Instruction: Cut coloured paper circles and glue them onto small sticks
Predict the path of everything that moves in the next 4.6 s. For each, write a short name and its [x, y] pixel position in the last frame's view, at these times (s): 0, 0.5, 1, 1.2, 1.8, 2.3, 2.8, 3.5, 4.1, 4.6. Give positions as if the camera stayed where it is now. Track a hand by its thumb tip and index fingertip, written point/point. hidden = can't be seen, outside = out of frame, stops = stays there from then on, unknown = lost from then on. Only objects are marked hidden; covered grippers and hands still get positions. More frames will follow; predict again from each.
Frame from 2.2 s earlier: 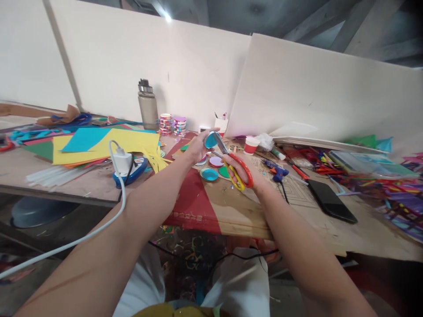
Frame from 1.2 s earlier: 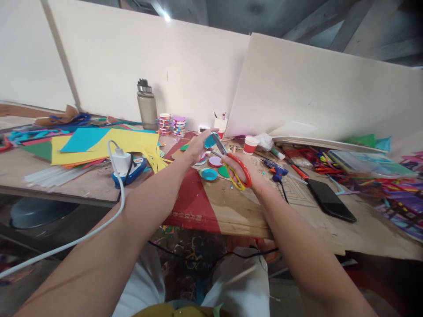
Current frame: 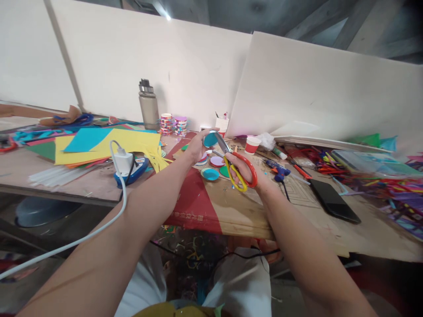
left hand: [213, 130]/[220, 129] [213, 131]/[220, 130] [213, 129]/[219, 129] [211, 129]/[215, 130] [209, 129]/[208, 136] [213, 139]/[211, 135] [211, 140]/[208, 137] [214, 143]/[211, 140] [215, 139]/[210, 139] [213, 136]/[210, 138]
right hand: [225, 153]/[229, 168] [225, 154]/[228, 167] [225, 154]/[231, 168] [223, 155]/[230, 166] [232, 158]/[232, 157] [236, 161]/[233, 152] stops

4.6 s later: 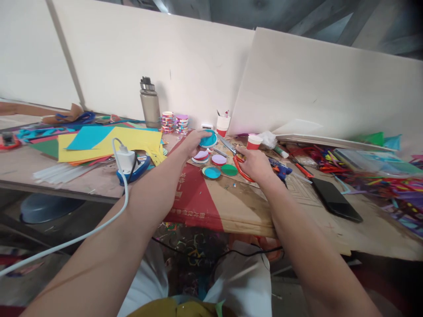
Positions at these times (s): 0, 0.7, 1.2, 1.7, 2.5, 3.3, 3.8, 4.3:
red and yellow scissors: [237, 162] [239, 160] [237, 161] [244, 165] stops
blue paper circle on white rim: [208, 138] [208, 138] [207, 138] [216, 142] [229, 147] [231, 151] [230, 153] [227, 163]
left hand: [214, 134]/[212, 136] [215, 134]/[211, 135] [215, 135]/[211, 136] [222, 143]/[219, 138] [230, 141]/[232, 143] [230, 143]/[228, 149] [229, 145]/[227, 151] [215, 136]/[218, 145]
right hand: [238, 159]/[236, 149] [241, 158]/[236, 149] [239, 158]/[236, 150] [243, 163]/[244, 161] [236, 146]/[234, 153] [236, 147]/[239, 154] [228, 164]/[233, 141] [224, 172]/[228, 155]

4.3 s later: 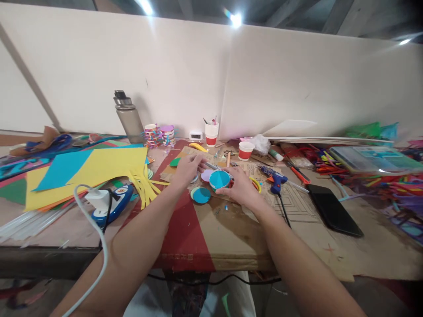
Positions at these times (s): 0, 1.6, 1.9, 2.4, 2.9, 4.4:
blue paper circle on white rim: [219, 180] [221, 201] [221, 201] [221, 201] [223, 189] hidden
lilac paper circle: [207, 175] [207, 175] [206, 174] [230, 170] [225, 165] [220, 172]
left hand: [203, 155]/[206, 163] [177, 145]/[181, 155] [183, 151]/[186, 158] [219, 186]/[213, 188] [215, 182]/[213, 185] [224, 177]/[222, 165]
right hand: [216, 192]/[219, 171] [206, 182]/[210, 166] [203, 182]/[208, 169] [224, 178]/[229, 166] [219, 174]/[226, 159] [219, 180]/[222, 160]

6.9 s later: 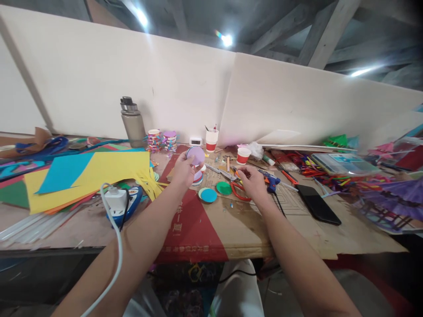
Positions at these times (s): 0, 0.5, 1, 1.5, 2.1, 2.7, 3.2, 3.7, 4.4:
lilac paper circle: [196, 157] [204, 162] [211, 165] [212, 166] [205, 158] [209, 157] stops
left hand: [197, 155]/[192, 152] [204, 160]/[200, 158] [210, 167]/[212, 160] [214, 167]/[212, 160] [204, 158]/[203, 156] [212, 159]/[210, 150] [208, 156]/[210, 159] [207, 156]/[211, 160] [205, 152]/[212, 153]
right hand: [238, 171]/[236, 173] [219, 171]/[219, 172] [212, 169]/[209, 166] [215, 170]/[214, 166] [221, 169]/[218, 168] [211, 162]/[217, 153] [209, 167]/[213, 151] [211, 167]/[212, 148] [209, 167]/[211, 147]

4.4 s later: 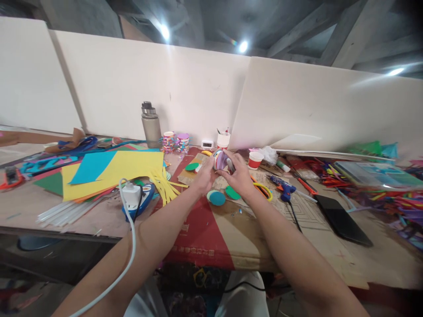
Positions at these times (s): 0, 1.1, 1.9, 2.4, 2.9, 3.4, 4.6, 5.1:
lilac paper circle: [221, 160] [221, 161] [211, 160] [212, 160] [219, 172] [221, 181] [223, 180] [218, 168]
slim grey craft tool: [230, 165] [229, 166] [241, 160] [237, 160] [243, 166] [244, 165] [242, 164] [236, 165]
left hand: [216, 154]/[222, 156] [214, 154]/[223, 154] [209, 158]/[213, 157] [211, 160]/[213, 158] [218, 172]/[217, 171] [219, 182]/[220, 175] [223, 183]/[222, 172] [221, 168]/[219, 163]
right hand: [219, 169]/[222, 149] [218, 170]/[222, 149] [228, 159]/[228, 155] [228, 157]/[225, 158] [253, 147]/[240, 157] [255, 146]/[243, 156] [234, 166]/[236, 165] [227, 169]/[232, 168]

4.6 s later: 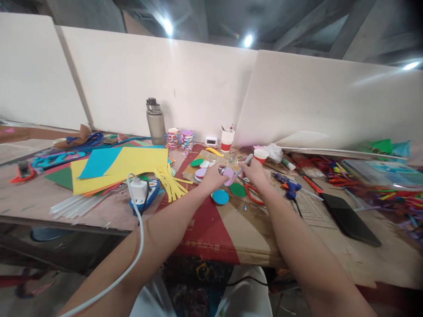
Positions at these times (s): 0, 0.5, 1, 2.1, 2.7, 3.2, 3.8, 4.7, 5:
lilac paper circle: [227, 176] [223, 165] [225, 166] [225, 167] [226, 173] [227, 173] [221, 160] [214, 161] [212, 161]
thin red pencil: hidden hidden hidden hidden [246, 164] [249, 152] [246, 151] [243, 160] hidden
left hand: [228, 180]/[227, 169] [226, 164]/[224, 160] [227, 167]/[225, 162] [228, 168]/[225, 163] [228, 174]/[226, 169] [230, 176]/[229, 171] [223, 160]/[220, 155] [215, 160]/[212, 157] [214, 159]/[211, 157]
right hand: [238, 162]/[240, 162] [231, 165]/[236, 165] [249, 156]/[254, 147] [249, 174]/[250, 173] [252, 147]/[251, 153] [248, 146]/[250, 148] [249, 148]/[247, 150] [241, 162]/[240, 162] [239, 157]/[237, 158]

